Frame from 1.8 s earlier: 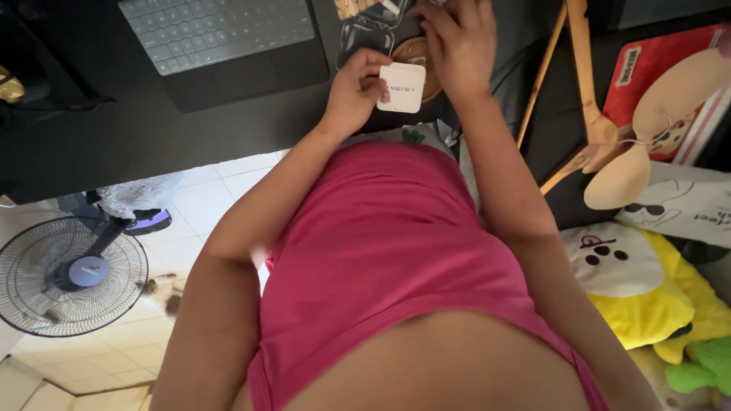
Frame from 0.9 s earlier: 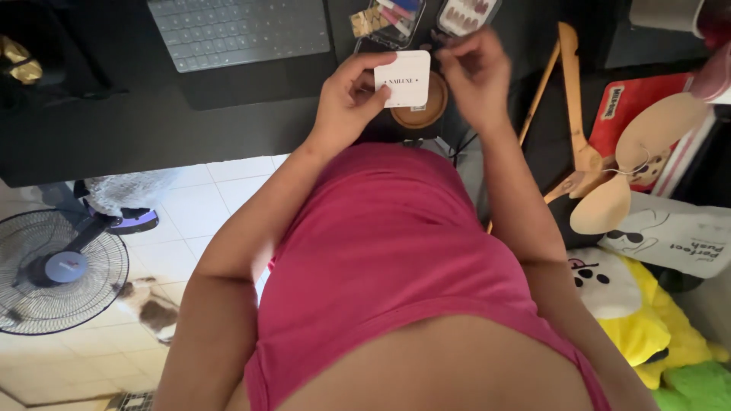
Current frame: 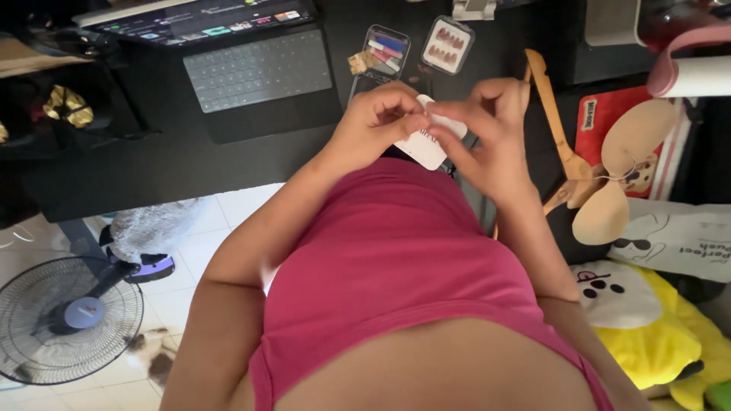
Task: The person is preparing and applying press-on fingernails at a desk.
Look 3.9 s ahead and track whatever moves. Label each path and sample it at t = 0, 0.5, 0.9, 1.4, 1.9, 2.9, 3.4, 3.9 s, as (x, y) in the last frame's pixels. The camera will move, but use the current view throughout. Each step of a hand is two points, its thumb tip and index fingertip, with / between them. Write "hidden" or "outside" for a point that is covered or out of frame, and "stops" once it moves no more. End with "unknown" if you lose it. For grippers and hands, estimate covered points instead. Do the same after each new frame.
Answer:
white NAILUXE nail card: (431, 135) (437, 133) (449, 122) (460, 142) (464, 152) (461, 151) stops
large pink press-on nail: hidden (442, 124) (455, 126) (483, 133) (448, 137) stops
left hand: (420, 121)/(421, 120) (417, 123)/(429, 120) (423, 137)/(408, 106) (432, 153)/(425, 112) (433, 158)/(436, 120) (431, 150)/(433, 117) (426, 148)/(435, 117) (426, 146)/(434, 118)
right hand: (432, 130)/(437, 111) (436, 137)/(452, 118) (448, 135)/(470, 116) (477, 141)/(502, 122) (445, 147)/(463, 129) stops

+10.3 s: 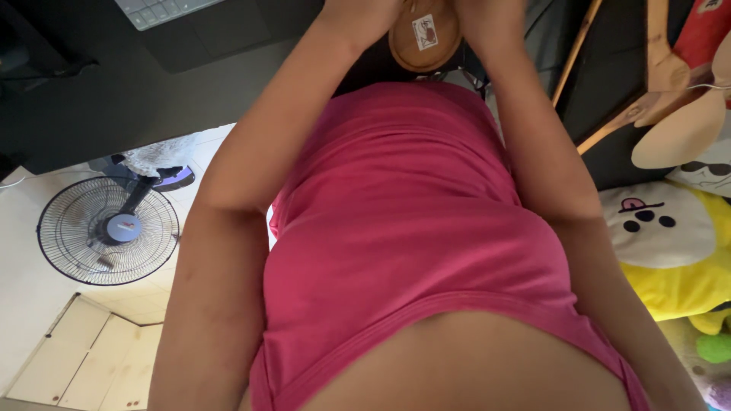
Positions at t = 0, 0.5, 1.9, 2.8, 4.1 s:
round wooden-lidded container: (425, 35) (423, 40) outside outside hidden

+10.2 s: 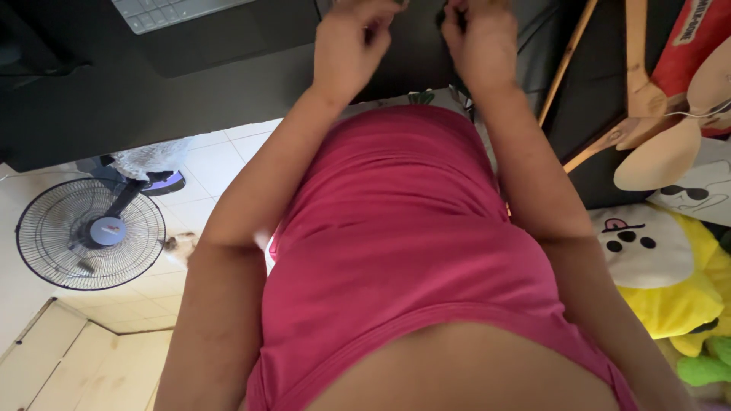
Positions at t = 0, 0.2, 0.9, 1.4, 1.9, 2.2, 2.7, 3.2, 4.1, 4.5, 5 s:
small pink press-on nail: hidden hidden (464, 18) (553, 73) (572, 113) (551, 103) (550, 137) (554, 168) hidden hidden hidden
left hand: (383, 26)/(392, 8) (385, 41)/(406, 7) (447, 27)/(452, 5) (523, 89)/(538, 59) (528, 121)/(561, 92) (518, 113)/(539, 85) (513, 131)/(537, 114) (523, 163)/(544, 140) (416, 6)/outside (409, 62)/(411, 50) (406, 62)/(406, 51)
right hand: (450, 11)/(457, 3) (452, 6)/(458, 1) (479, 18)/(479, 1) (581, 68)/(581, 53) (590, 119)/(605, 102) (552, 131)/(587, 103) (537, 159)/(585, 138) (524, 183)/(582, 164) (483, 38)/(496, 15) (440, 18)/outside (458, 14)/outside

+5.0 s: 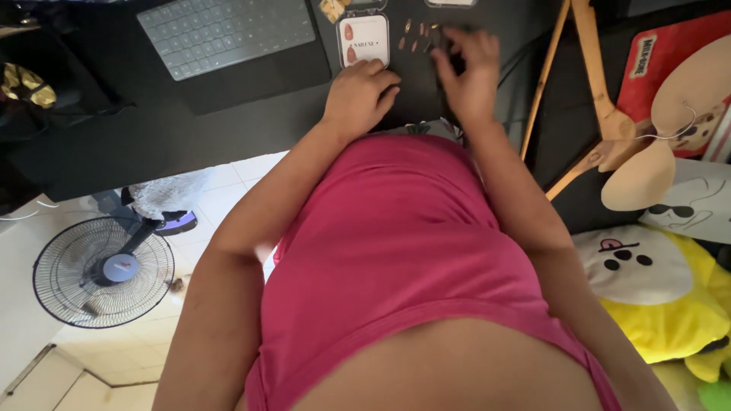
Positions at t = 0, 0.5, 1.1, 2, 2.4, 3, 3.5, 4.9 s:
clear case of press-on nails: (450, 2) hidden hidden hidden hidden hidden hidden (458, 54)
small pink press-on nail: hidden hidden hidden (442, 59) (441, 59) (398, 90) (406, 79) hidden
left hand: (394, 91)/(395, 83) (392, 91)/(392, 83) (393, 95)/(395, 89) (406, 67)/(415, 43) (408, 66)/(411, 48) (401, 94)/(394, 95) (406, 82)/(400, 81) (457, 54)/(455, 32)
right hand: (435, 54)/(444, 34) (440, 37)/(442, 28) (450, 47)/(452, 35) (450, 62)/(454, 42) (449, 65)/(451, 45) (403, 102)/(404, 89) (409, 88)/(413, 79) (478, 60)/(489, 55)

